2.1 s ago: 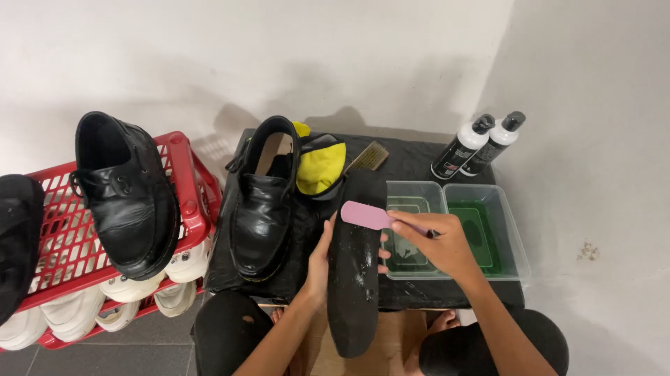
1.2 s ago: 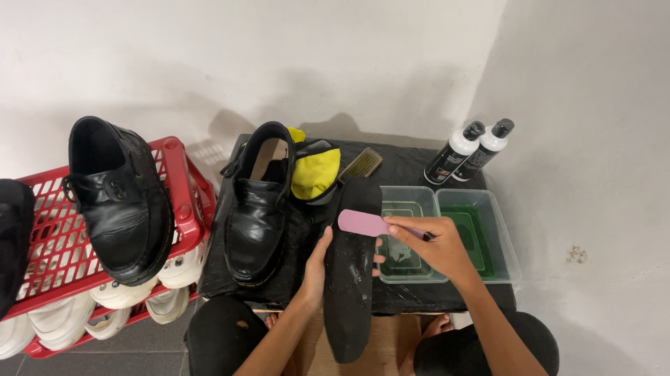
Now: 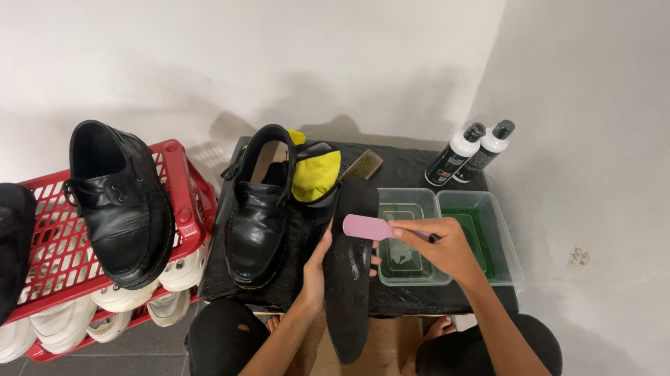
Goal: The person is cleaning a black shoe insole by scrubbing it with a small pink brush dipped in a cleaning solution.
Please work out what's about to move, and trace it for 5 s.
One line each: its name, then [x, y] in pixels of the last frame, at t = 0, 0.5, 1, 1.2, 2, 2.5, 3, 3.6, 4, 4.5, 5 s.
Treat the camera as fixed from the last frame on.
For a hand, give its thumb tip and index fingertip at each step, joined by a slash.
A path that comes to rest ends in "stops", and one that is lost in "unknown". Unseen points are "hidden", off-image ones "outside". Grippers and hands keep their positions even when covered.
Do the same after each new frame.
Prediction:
small pink brush: [387, 230] [388, 229] [381, 226] [383, 229] [401, 228] [399, 229] [405, 230] [402, 222] [403, 224] [406, 220] [399, 228]
left hand: [331, 226]/[355, 217] [327, 232]/[371, 236] [326, 231]/[370, 235] [328, 233]/[373, 238] [333, 236]/[350, 227] [327, 232]/[345, 225] [336, 231]/[351, 223] [333, 228]/[344, 214] [332, 230]/[344, 217] [331, 229]/[362, 225] [331, 231]/[356, 220]
right hand: [398, 231]/[390, 222] [402, 239]/[394, 224] [390, 237]/[386, 222] [385, 237]/[380, 227] [406, 225]/[396, 226] [400, 232]/[393, 226] [409, 230]/[402, 227] [406, 224]/[397, 219] [407, 225]/[398, 221] [411, 219]/[402, 216] [403, 228]/[395, 223]

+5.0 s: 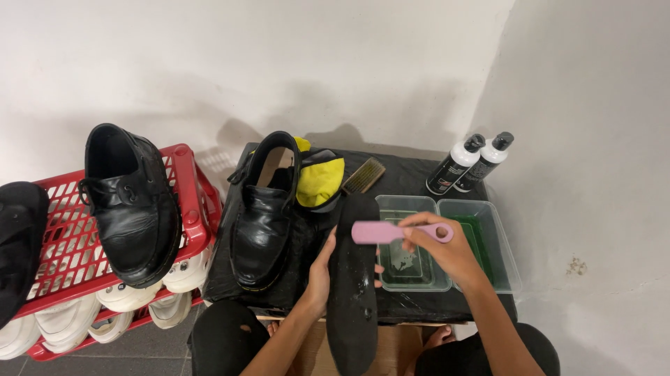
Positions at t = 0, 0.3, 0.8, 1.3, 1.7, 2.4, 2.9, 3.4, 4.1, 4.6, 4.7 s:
small pink brush: [401, 233] [406, 219] [401, 222] [393, 239] [388, 246] [390, 236] [387, 226] [380, 240] [384, 223] [387, 216] [390, 212]
left hand: [335, 234]/[359, 225] [337, 233]/[359, 220] [332, 232]/[357, 218] [331, 232]/[357, 218] [337, 235]/[358, 215] [336, 236]/[350, 211] [336, 233]/[347, 209] [331, 235]/[347, 222] [337, 232]/[363, 219] [337, 233]/[353, 215] [337, 232]/[357, 216]
right hand: [405, 233]/[397, 228] [409, 221]/[402, 214] [405, 226]/[403, 214] [402, 241]/[397, 236] [396, 247]/[385, 237] [399, 240]/[387, 226] [395, 241]/[388, 218] [391, 255]/[383, 236] [395, 240]/[388, 217] [395, 234]/[390, 211] [397, 233]/[394, 208]

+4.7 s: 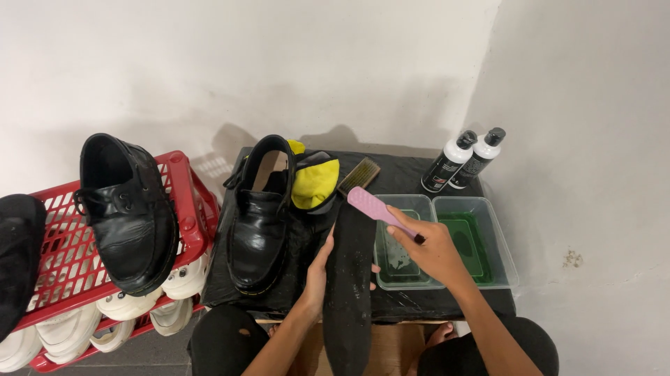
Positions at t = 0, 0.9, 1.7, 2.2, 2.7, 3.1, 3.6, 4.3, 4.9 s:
small pink brush: [384, 213] [378, 219] [382, 216] [380, 222] [378, 221] [382, 216] [388, 232] [401, 223] [397, 214]
left hand: [332, 234]/[352, 218] [334, 236]/[370, 236] [344, 243]/[360, 224] [335, 237]/[360, 229] [339, 241]/[361, 229] [340, 239]/[363, 229] [334, 235]/[372, 238] [331, 234]/[374, 240] [331, 234]/[380, 255]
right hand: [392, 233]/[388, 208] [386, 237]/[381, 212] [389, 235]/[386, 210] [387, 240]/[379, 219] [385, 240]/[381, 215] [390, 235]/[386, 210] [397, 246]/[387, 225] [409, 235]/[401, 213] [406, 230]/[402, 207]

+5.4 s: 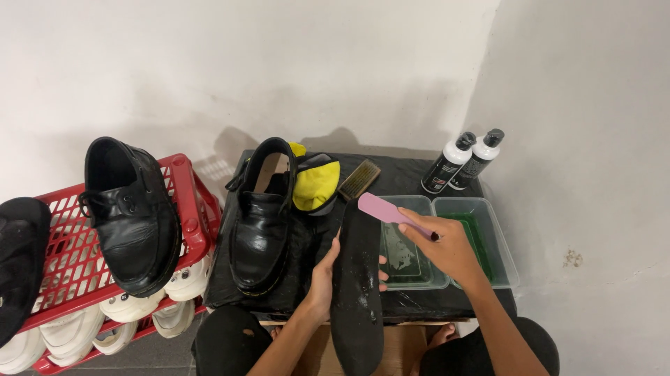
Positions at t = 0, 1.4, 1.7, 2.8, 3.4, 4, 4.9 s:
black shoe insole: [356, 287] [353, 289] [355, 290] [355, 279] [352, 274] [353, 277] [352, 269]
small pink brush: [397, 215] [392, 240] [391, 231] [392, 221] [385, 244] [390, 231] [381, 249]
left hand: [337, 237]/[372, 231] [336, 238]/[376, 248] [335, 236]/[374, 249] [340, 237]/[371, 231] [330, 233]/[359, 230] [331, 235]/[360, 228] [324, 235]/[334, 222]
right hand: [403, 230]/[400, 209] [404, 245]/[393, 233] [401, 240]/[394, 224] [399, 232]/[395, 214] [394, 247]/[385, 233] [397, 239]/[390, 223] [389, 254]/[377, 240]

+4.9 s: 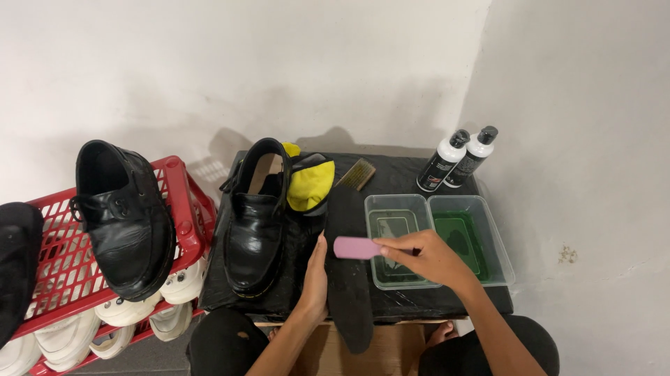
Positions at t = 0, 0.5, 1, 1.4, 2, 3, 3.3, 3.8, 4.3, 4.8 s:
small pink brush: [377, 249] [378, 236] [375, 247] [369, 253] [375, 229] [375, 249] [375, 250] [380, 250] [389, 240] [381, 245]
left hand: [319, 236]/[330, 222] [314, 235]/[327, 226] [311, 234]/[321, 225] [307, 234]/[313, 235] [328, 237]/[370, 246] [317, 235]/[364, 249] [318, 236]/[366, 251] [326, 233]/[335, 217] [321, 232]/[356, 232] [314, 231]/[355, 235]
right hand: [385, 254]/[372, 240] [387, 244]/[375, 228] [385, 254]/[371, 239] [379, 257]/[366, 243] [384, 241]/[375, 221] [383, 254]/[373, 242] [383, 253]/[372, 242] [386, 255]/[377, 243] [393, 245]/[388, 233] [388, 251]/[382, 237]

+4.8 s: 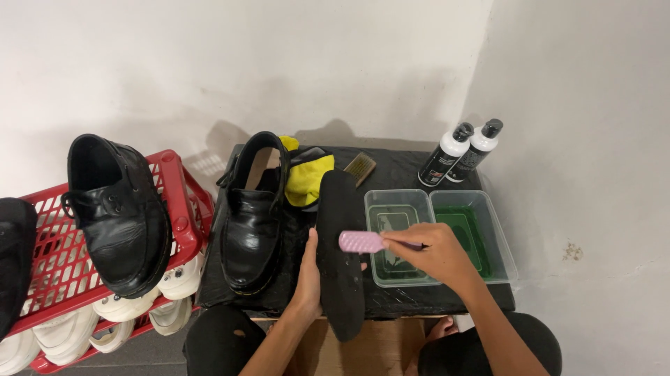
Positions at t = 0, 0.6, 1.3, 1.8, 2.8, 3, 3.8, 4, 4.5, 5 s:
black shoe insole: [340, 256] [337, 254] [340, 259] [341, 260] [349, 265] [352, 270] [350, 274] [349, 272] [351, 268] [361, 268]
small pink brush: [381, 242] [383, 249] [387, 254] [384, 262] [374, 241] [370, 258] [366, 263] [371, 246] [386, 234] [390, 238]
left hand: [312, 228]/[354, 232] [309, 227]/[352, 233] [314, 230]/[352, 234] [314, 231]/[352, 232] [315, 234]/[359, 232] [308, 237]/[337, 234] [306, 238]/[352, 242] [309, 235]/[365, 241] [321, 234]/[369, 243] [334, 237]/[384, 253]
right hand: [388, 249]/[381, 234] [388, 256]/[383, 243] [395, 259]/[388, 248] [389, 264]/[380, 255] [386, 249]/[376, 233] [381, 260]/[368, 248] [375, 268]/[363, 253] [381, 254]/[372, 239] [394, 243]/[388, 227] [400, 252]/[391, 230]

